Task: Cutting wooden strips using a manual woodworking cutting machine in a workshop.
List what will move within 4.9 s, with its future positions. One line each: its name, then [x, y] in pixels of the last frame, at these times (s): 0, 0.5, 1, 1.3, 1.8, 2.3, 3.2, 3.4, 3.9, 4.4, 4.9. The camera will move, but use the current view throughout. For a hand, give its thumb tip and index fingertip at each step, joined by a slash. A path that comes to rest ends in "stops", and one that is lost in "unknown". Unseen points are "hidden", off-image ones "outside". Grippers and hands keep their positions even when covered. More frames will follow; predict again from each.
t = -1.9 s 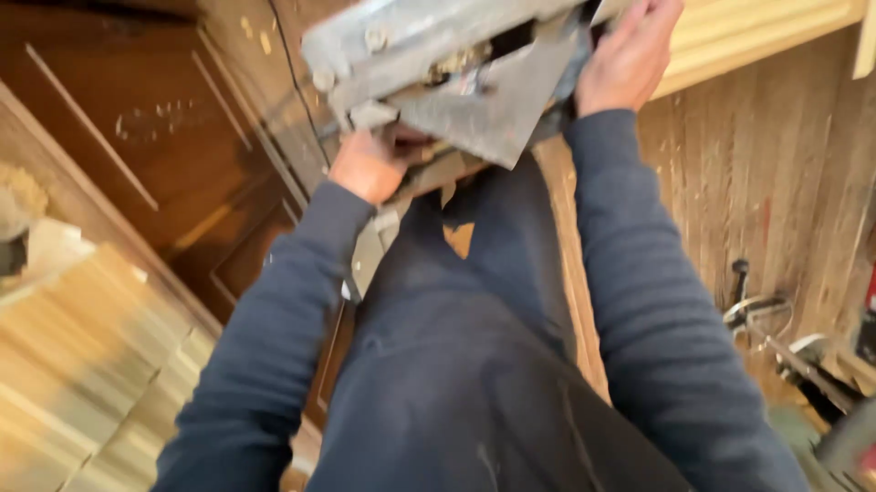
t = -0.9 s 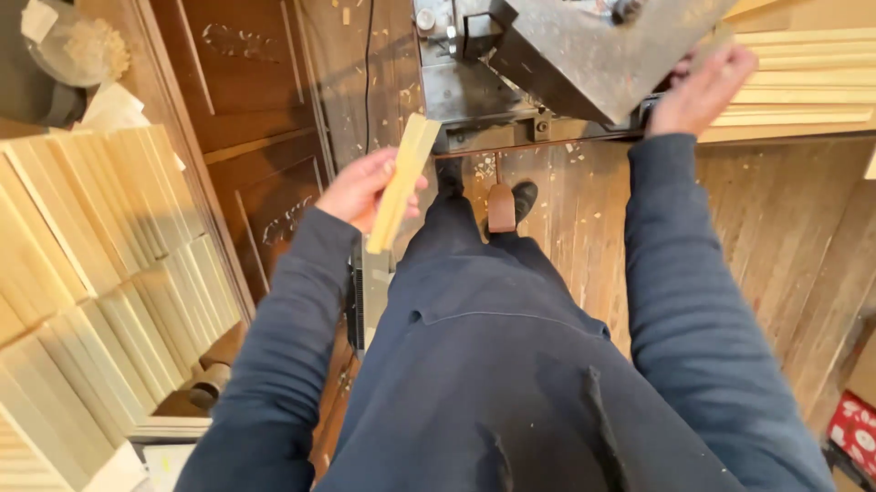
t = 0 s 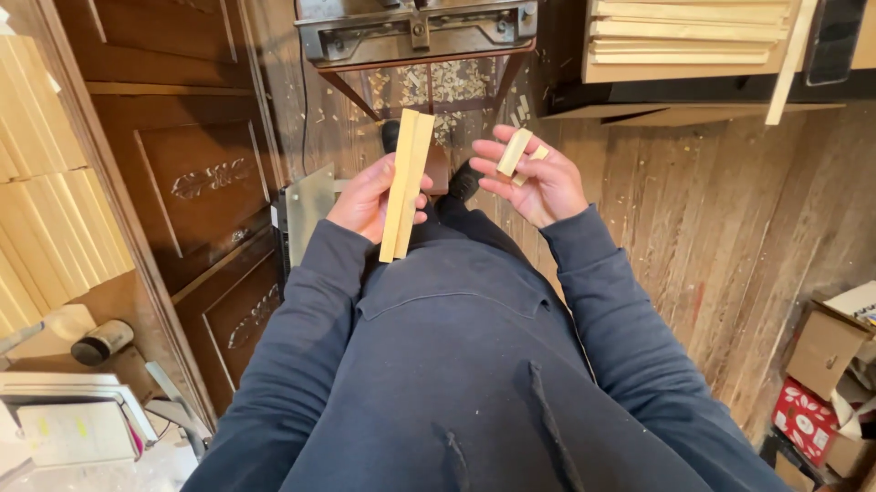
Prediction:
pair of short wooden strips: [407, 186] [386, 181] [404, 169] [408, 162] [421, 142] [430, 142] [442, 128] [438, 142] [442, 126] [473, 120] [558, 103]
small wooden offcuts: [517, 154] [510, 152] [460, 145] [467, 139] [479, 129] [491, 119] hidden hidden [459, 152] hidden hidden
left hand: [386, 161]/[412, 158] [366, 155]/[394, 153] [389, 141]/[418, 142] [404, 146]/[421, 145] [425, 135]/[438, 124] [435, 136]/[446, 126] [420, 166]/[418, 92] [392, 172]/[408, 157] [390, 152]/[393, 152] [418, 144]/[408, 141] [463, 100]/[448, 102]
right hand: [519, 160]/[499, 129] [515, 155]/[500, 134] [426, 141]/[423, 136] [427, 130]/[424, 139] [445, 108]/[440, 113] [455, 109]/[451, 116] [463, 121]/[452, 103] [475, 122]/[462, 98] [426, 153]/[425, 155] [517, 149]/[516, 155] [591, 137]/[596, 139]

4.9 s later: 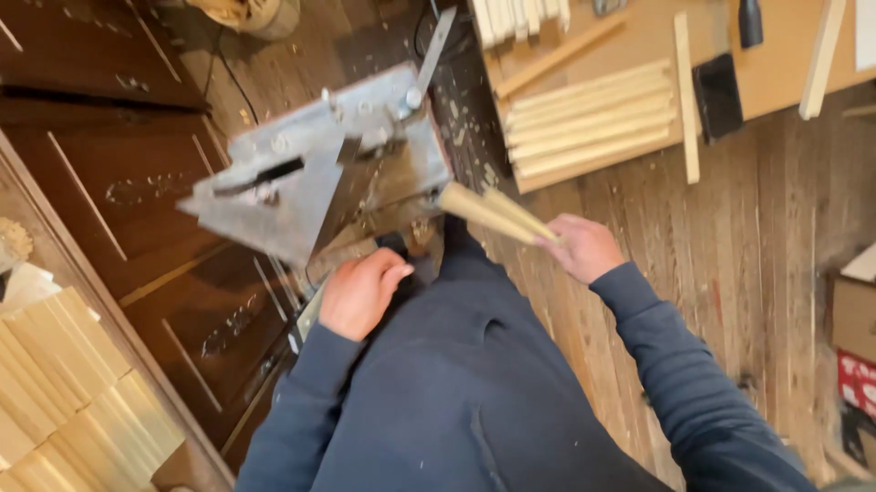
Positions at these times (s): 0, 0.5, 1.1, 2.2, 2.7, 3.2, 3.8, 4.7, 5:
pair of short wooden strips: [500, 216] outside hidden hidden hidden hidden hidden hidden hidden
short wooden strip: hidden hidden [555, 64] [460, 213] [460, 217] [468, 212] [489, 217] [617, 269] [691, 243]
left hand: [407, 269]/[396, 269] [423, 260]/[409, 244] [431, 249]/[421, 234] [450, 250]/[452, 226] [449, 250]/[454, 232] [455, 245]/[452, 237] [483, 237]/[464, 228] [603, 294]/[590, 276] [677, 261]/[656, 249]
right hand: [537, 242]/[545, 237] outside/[559, 2] [555, 72]/[526, 68] [556, 186]/[541, 188] [602, 163]/[595, 162] [698, 166]/[696, 167] [580, 235]/[588, 248] [622, 333]/[614, 333] [698, 340]/[693, 338]

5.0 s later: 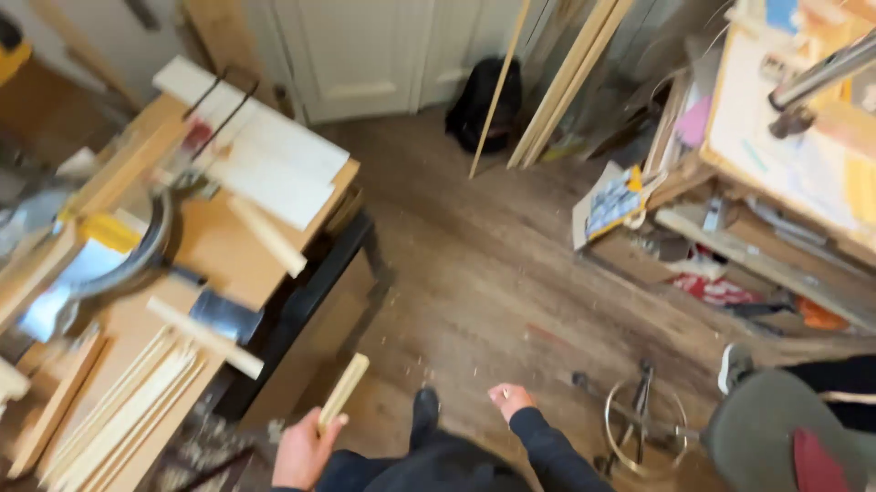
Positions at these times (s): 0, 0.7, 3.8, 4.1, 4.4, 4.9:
short wooden strip: [341, 394] [398, 175] outside outside outside outside
long thin wooden strip: [500, 85] [500, 85] [276, 479] outside [337, 418] [345, 333]
left hand: [338, 419]/[322, 424] [401, 189]/[398, 186] outside outside outside outside
right hand: [492, 393]/[492, 392] outside unknown

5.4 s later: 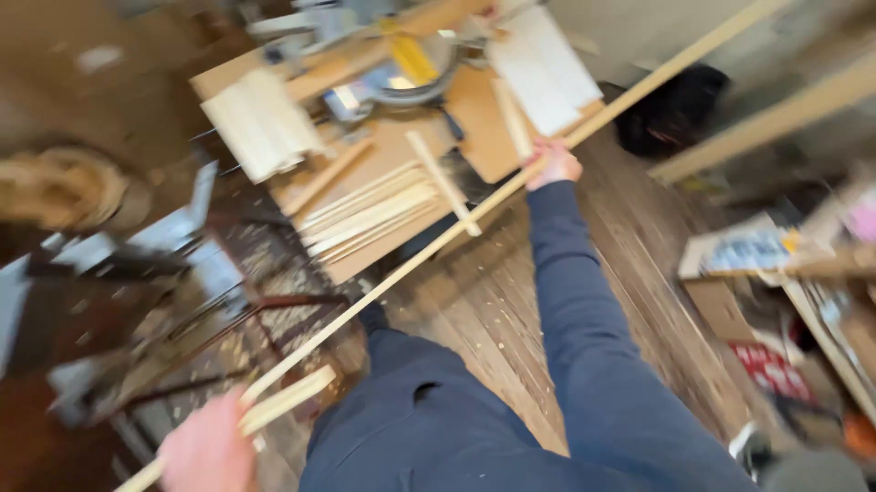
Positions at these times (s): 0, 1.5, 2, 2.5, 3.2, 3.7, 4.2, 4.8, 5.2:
short wooden strip: [283, 402] [62, 378] [65, 384] [62, 393] [42, 396] [67, 382] [187, 357] [376, 175] [361, 166]
long thin wooden strip: [458, 228] [311, 236] [245, 260] [241, 268] [218, 269] [237, 253] [275, 236] [355, 216] [381, 200]
left hand: [253, 414]/[240, 390] [85, 396]/[94, 376] [100, 387]/[100, 375] [89, 399]/[94, 374] [71, 390]/[72, 364] [111, 377]/[108, 356] [126, 381]/[113, 343] [147, 356]/[138, 339] [137, 352]/[123, 339]
right hand: [559, 135]/[549, 137] [471, 122]/[466, 124] [294, 245]/[282, 231] [220, 309]/[215, 293] [210, 309]/[198, 287] [175, 355]/[160, 330] [290, 324]/[289, 319] [409, 218]/[416, 211] [467, 207]/[468, 201]

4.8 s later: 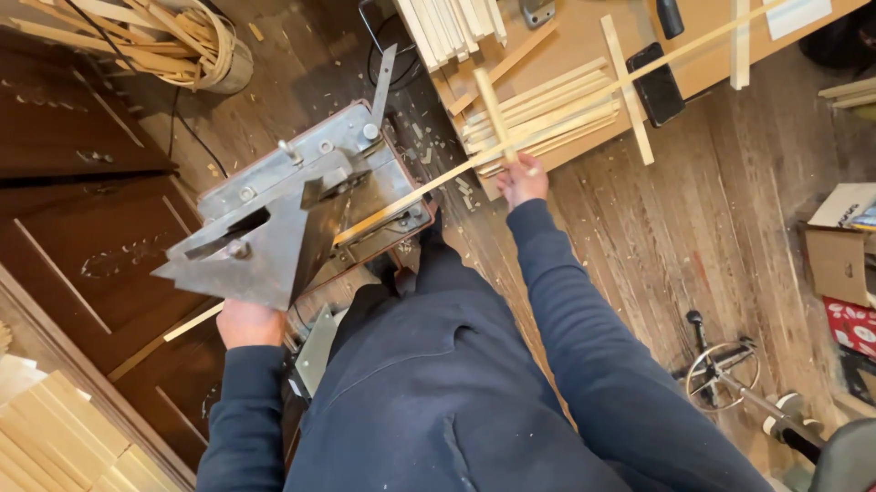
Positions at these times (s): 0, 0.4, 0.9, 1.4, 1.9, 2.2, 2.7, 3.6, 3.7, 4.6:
long thin wooden strip: [472, 164] [497, 145] [493, 156] [478, 155] [454, 163] [428, 183] [384, 201] [405, 184] [423, 180] [406, 188]
medium flat wooden strip: [627, 90] [627, 90] [621, 66] [671, 115] [551, 200] [372, 285] [180, 307] [169, 292] [130, 326] hidden
left hand: [277, 289]/[267, 272] [270, 286]/[255, 271] [255, 322]/[244, 308] [252, 307]/[248, 294] [298, 286]/[284, 276] [299, 313]/[275, 288] [231, 297]/[227, 280] [211, 280]/[206, 272] [185, 304]/[174, 294] [262, 291]/[264, 277]
right hand: [513, 163]/[519, 155] [581, 158]/[582, 151] [634, 133]/[645, 123] [680, 180]/[685, 178] [631, 215]/[627, 206] [461, 269]/[455, 258] [292, 311]/[291, 305] [372, 222]/[369, 212] [377, 222]/[377, 212] [381, 225]/[379, 214]

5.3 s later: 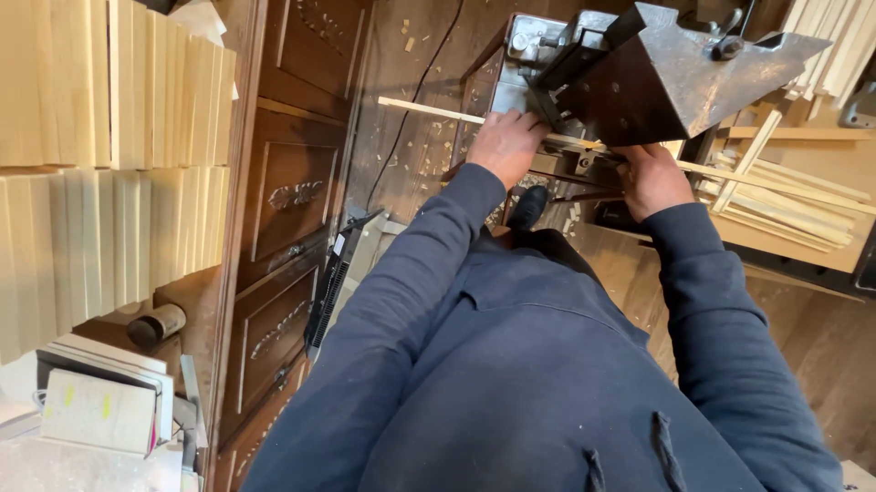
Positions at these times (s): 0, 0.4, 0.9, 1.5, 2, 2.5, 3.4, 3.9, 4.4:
small wooden offcuts: hidden hidden hidden hidden [531, 230] [534, 192] [553, 227] [539, 215] [533, 218]
long thin wooden strip: [691, 167] [694, 170] [703, 175] [683, 181] [693, 186] [749, 203] [772, 204] [778, 212] [775, 214]
left hand: [531, 141]/[544, 131] [538, 138]/[540, 138] [548, 136]/[542, 136] [511, 131]/[503, 122] [513, 150]/[513, 147] [537, 160]/[553, 153] [530, 165]/[527, 156] [528, 160]/[526, 153] [525, 165]/[528, 161]
right hand: [623, 169]/[615, 150] [625, 171]/[618, 151] [629, 172]/[624, 152] [610, 188]/[614, 170] [517, 236]/[513, 228] [545, 187]/[513, 185] [546, 231]/[537, 233] [535, 226]/[550, 211] [531, 227]/[545, 213]

